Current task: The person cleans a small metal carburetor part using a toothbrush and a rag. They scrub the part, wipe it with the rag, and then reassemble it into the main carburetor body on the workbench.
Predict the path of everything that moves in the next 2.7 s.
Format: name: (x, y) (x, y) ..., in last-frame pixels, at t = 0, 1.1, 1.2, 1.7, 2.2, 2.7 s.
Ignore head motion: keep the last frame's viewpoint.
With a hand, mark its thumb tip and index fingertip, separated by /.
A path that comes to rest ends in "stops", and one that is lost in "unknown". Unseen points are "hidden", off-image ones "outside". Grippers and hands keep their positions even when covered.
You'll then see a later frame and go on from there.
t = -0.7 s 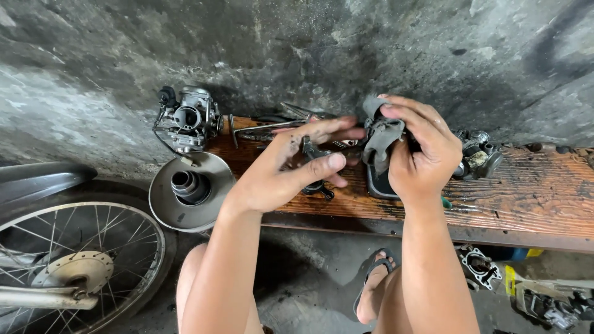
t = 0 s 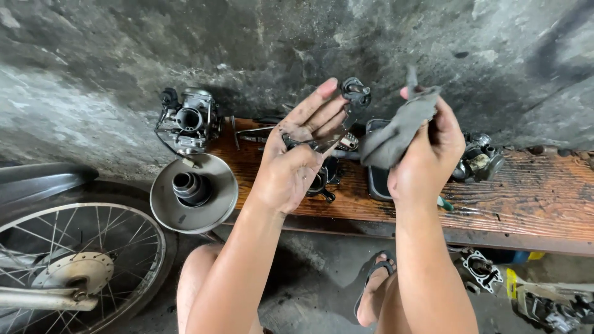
gray rag: (399, 128) (365, 130) (362, 130) (323, 149) (326, 153) (326, 159)
metal carburetor lever linkage: (338, 133) (336, 143) (333, 142) (336, 109) (338, 112) (330, 116)
left hand: (312, 168)/(330, 90) (328, 168)/(342, 94) (326, 165)/(336, 93) (317, 147)/(309, 82) (320, 153)/(311, 84) (289, 112)/(306, 79)
right hand: (418, 114)/(422, 92) (377, 130)/(375, 112) (370, 130)/(370, 118) (331, 161)/(329, 148) (335, 154)/(335, 143) (327, 164)/(329, 148)

